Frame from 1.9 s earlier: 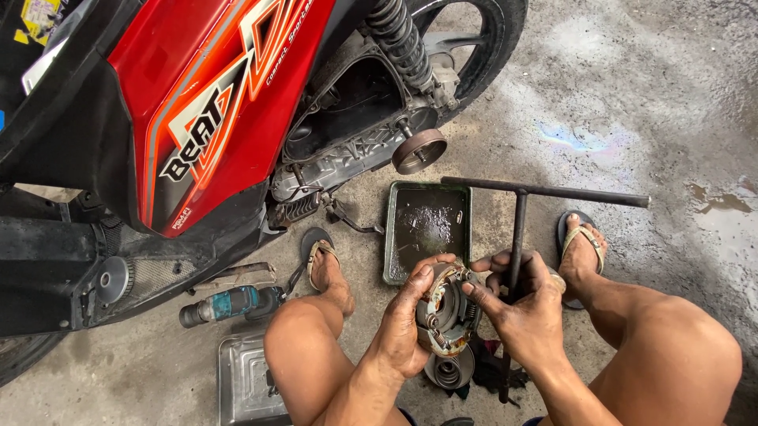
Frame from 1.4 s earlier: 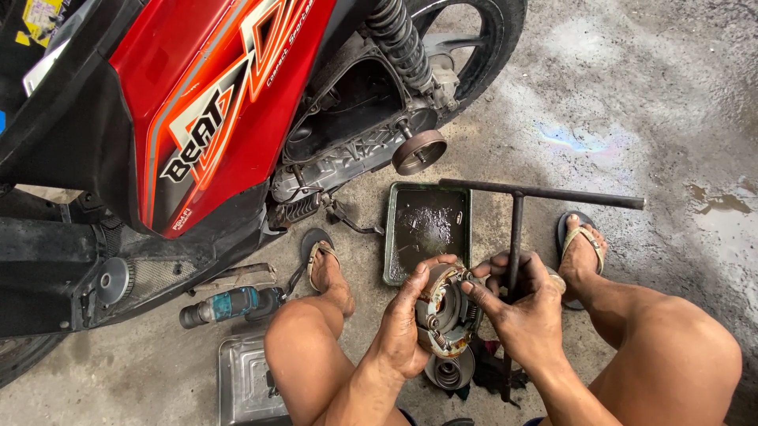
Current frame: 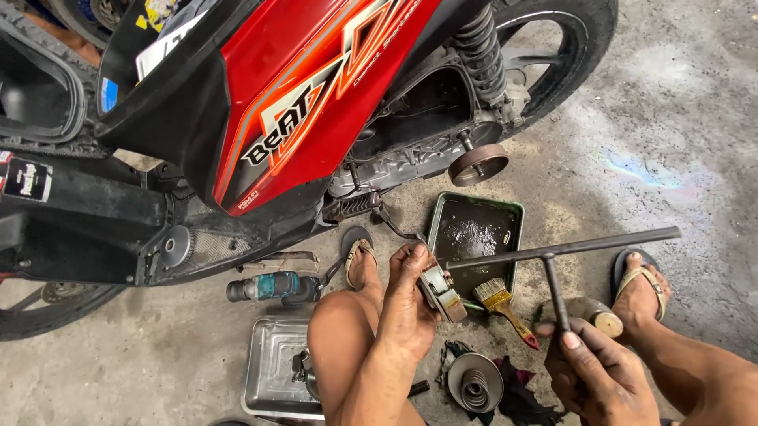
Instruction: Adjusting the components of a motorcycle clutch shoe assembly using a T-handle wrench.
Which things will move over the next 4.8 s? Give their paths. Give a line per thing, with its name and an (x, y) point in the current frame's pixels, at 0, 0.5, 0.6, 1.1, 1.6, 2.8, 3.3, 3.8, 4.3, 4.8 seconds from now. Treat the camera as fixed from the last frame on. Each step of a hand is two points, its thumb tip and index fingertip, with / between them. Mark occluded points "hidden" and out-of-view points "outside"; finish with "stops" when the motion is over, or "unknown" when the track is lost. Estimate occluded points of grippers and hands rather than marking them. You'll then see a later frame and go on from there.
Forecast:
steel T-handle wrench: (560, 308) (594, 290) (601, 287) stops
left hand: (416, 256)/(418, 249) (429, 254)/(430, 244) (429, 255)/(426, 242) (430, 256)/(430, 240) (435, 261)/(432, 241) (433, 257)/(430, 241) (433, 257)/(432, 241) (395, 252)/(437, 241) (397, 264)/(442, 246) (401, 270)/(438, 244)
right hand: (570, 339)/(543, 328) (600, 325)/(568, 311) (603, 320)/(576, 308) (617, 298)/(593, 290) (615, 296)/(592, 289) stops

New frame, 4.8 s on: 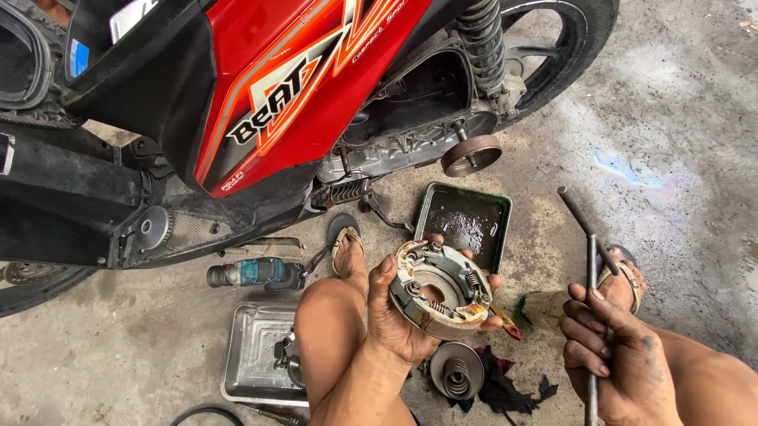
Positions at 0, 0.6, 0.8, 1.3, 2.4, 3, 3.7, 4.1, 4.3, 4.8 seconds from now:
round metal clutch shoe assembly: (439, 290) (440, 291) (440, 292) (439, 291) (434, 290) (431, 287) (428, 288) (458, 305) (466, 312) (465, 318)
steel T-handle wrench: (591, 290) (591, 291) (590, 291) (591, 292) (591, 292) (588, 293) (589, 296) (586, 298) (555, 298) (546, 297)
left hand: (394, 263)/(433, 238) (395, 270)/(428, 237) (395, 271)/(425, 238) (393, 266)/(426, 238) (386, 267)/(430, 237) (378, 260)/(427, 240) (374, 258)/(432, 241) (418, 256)/(466, 258) (430, 258)/(492, 271) (428, 267)/(498, 276)
right hand: (598, 294)/(579, 288) (598, 296)/(579, 290) (598, 296)/(579, 290) (597, 297)/(578, 291) (595, 295)/(578, 292) (593, 296)/(576, 291) (593, 299)/(576, 294) (519, 352)/(551, 315) (508, 357)/(531, 320) (515, 361)/(524, 316)

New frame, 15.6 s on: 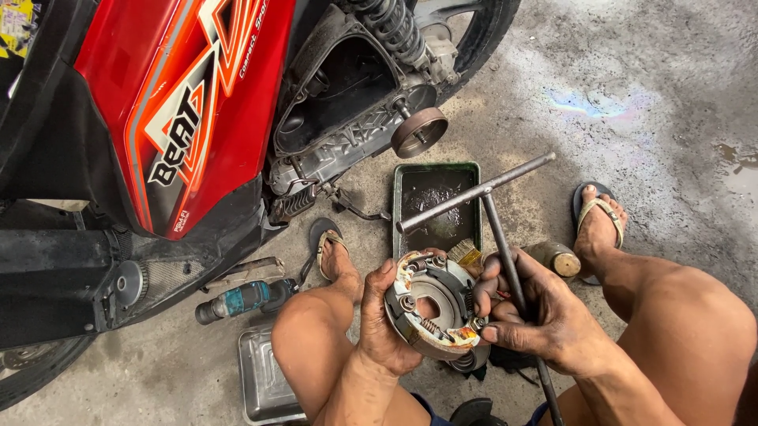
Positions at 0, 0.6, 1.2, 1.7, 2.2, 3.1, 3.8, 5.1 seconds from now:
round metal clutch shoe assembly: (435, 305) (435, 305) (436, 305) (436, 305) (437, 306) (427, 282) (431, 278) (432, 299)
steel T-handle wrench: (506, 256) (506, 255) (506, 256) (507, 255) (508, 255) (536, 254) (522, 230) (517, 253)
left hand: (389, 268)/(433, 257) (389, 267)/(435, 257) (390, 268)/(433, 258) (391, 268)/(434, 257) (391, 268)/(436, 258) (372, 230)/(430, 241) (363, 236)/(432, 236) (377, 236)/(457, 252)
right hand: (486, 334)/(484, 278) (486, 336)/(484, 278) (486, 335)/(484, 277) (486, 334)/(485, 278) (488, 336)/(486, 278) (518, 320)/(519, 267) (493, 302)/(499, 243) (480, 342)/(489, 275)

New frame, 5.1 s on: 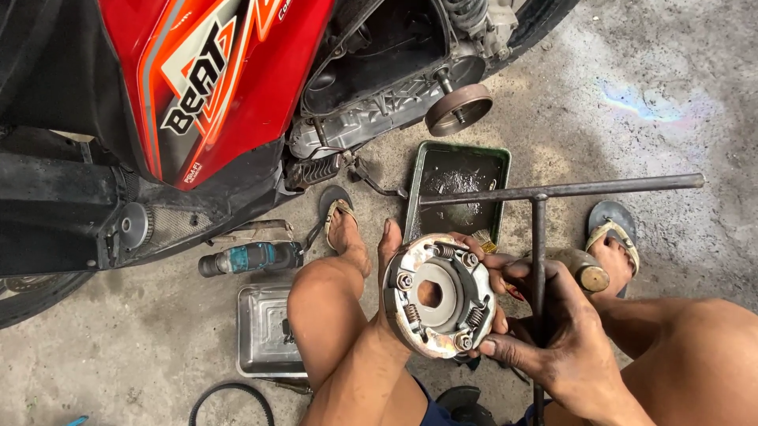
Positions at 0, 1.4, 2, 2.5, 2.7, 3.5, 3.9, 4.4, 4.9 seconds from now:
round metal clutch shoe assembly: (438, 296) (494, 277) (488, 291) (488, 287) (499, 290) (482, 272) (482, 266) (478, 254) (517, 252)
steel T-handle wrench: (539, 260) (609, 232) (595, 233) (589, 233) (600, 230) (593, 227) (587, 232) (593, 235) (659, 238)
left hand: (388, 219)/(474, 251) (428, 258)/(503, 256) (430, 249)/(487, 242) (429, 244)/(481, 246) (437, 253)/(489, 231) (419, 235)/(477, 222) (418, 231)/(480, 222) (418, 227)/(477, 226) (467, 257)/(502, 232)
right hand: (483, 348)/(504, 280) (569, 268)/(575, 236) (564, 278)/(565, 236) (563, 270)/(561, 234) (569, 264)/(573, 227) (557, 274)/(565, 237) (549, 282)/(560, 234) (504, 303)/(551, 249) (556, 274)/(605, 247)

